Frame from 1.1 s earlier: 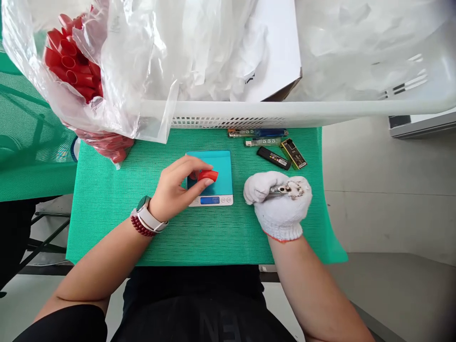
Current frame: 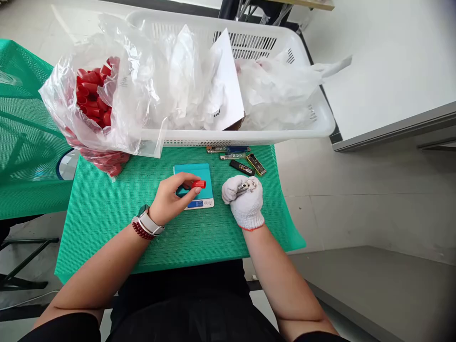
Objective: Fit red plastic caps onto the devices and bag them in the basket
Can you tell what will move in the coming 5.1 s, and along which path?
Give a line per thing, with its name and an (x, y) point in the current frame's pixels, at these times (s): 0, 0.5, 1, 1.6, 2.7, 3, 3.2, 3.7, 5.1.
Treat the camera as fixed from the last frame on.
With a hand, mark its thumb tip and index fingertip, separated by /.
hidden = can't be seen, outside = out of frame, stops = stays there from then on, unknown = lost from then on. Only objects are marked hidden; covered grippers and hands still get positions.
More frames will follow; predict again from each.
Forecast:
red plastic elbow cap: (199, 184) (201, 186) (206, 196) (206, 199) (208, 202) (206, 199) (209, 202) (206, 199) (205, 198)
translucent green lighter: (243, 188) (239, 187) (229, 200) (226, 199) (225, 200) stops
left hand: (202, 188)/(200, 181) (204, 192)/(202, 184) (204, 201)/(209, 194) (207, 203)/(208, 197) (206, 204)/(211, 199) (206, 202)/(208, 197) (206, 203)/(211, 199) (203, 199)/(208, 195) (205, 200)/(209, 196)
right hand: (249, 174)/(235, 194) (241, 176)/(231, 194) (226, 190)/(220, 204) (224, 190)/(220, 201) (222, 192)/(215, 204) (222, 195)/(215, 203) (224, 192)/(217, 203) (219, 195)/(213, 206) (220, 193)/(213, 203)

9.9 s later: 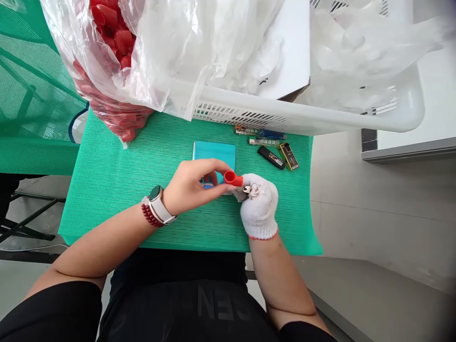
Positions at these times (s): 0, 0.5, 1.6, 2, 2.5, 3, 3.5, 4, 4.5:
red plastic elbow cap: (233, 179) (230, 174) (230, 176) (226, 173) (231, 176) (233, 181) (233, 192) (236, 191) (234, 186)
translucent green lighter: (246, 190) (242, 163) (253, 167) stops
left hand: (236, 188)/(232, 178) (232, 183)/(229, 173) (237, 185)/(226, 178) (233, 173)/(222, 178) (235, 180)/(227, 181) (238, 184)/(224, 191) (241, 190)/(227, 200) (242, 188)/(229, 199) (241, 187)/(228, 195)
right hand: (246, 180)/(231, 190) (252, 164)/(247, 159) (235, 183)/(230, 182) (225, 188)/(223, 185) (231, 189)/(231, 186) (229, 195)/(231, 193) (228, 206)/(233, 206) (228, 204)/(234, 201) (229, 199)/(235, 197)

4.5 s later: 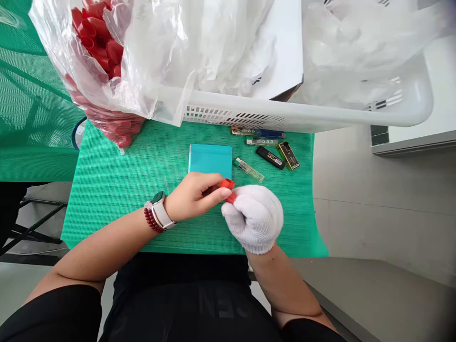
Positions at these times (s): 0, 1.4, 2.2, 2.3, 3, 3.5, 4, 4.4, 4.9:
red plastic elbow cap: (229, 190) (226, 184) (225, 193) (225, 187) (194, 161) (177, 146) (178, 147) (194, 189) hidden
left hand: (235, 191)/(223, 198) (229, 185)/(219, 193) (232, 188)/(222, 197) (235, 193)/(228, 187) (191, 147)/(191, 169) (174, 128)/(175, 153) (174, 130)/(176, 156) (186, 187)/(193, 183) unknown
right hand: (224, 203)/(229, 201) (231, 193)/(233, 202) (222, 197)/(222, 195) (226, 195)/(229, 192) (243, 177)/(245, 170) unknown

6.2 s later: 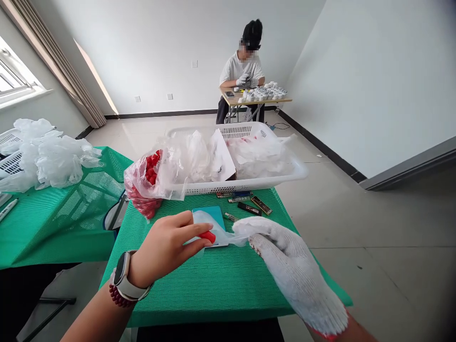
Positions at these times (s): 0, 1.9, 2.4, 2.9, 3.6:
small translucent plastic bag: (212, 228) (226, 255) (239, 99) (243, 151) hidden
left hand: (209, 238)/(213, 227) (242, 254)/(250, 221) (183, 218)/(184, 212) (184, 216)/(184, 216) (186, 217)/(186, 219)
right hand: (248, 232)/(234, 229) (210, 236)/(220, 242) (245, 80)/(240, 87) (260, 156)/(257, 140) (226, 158)/(225, 148)

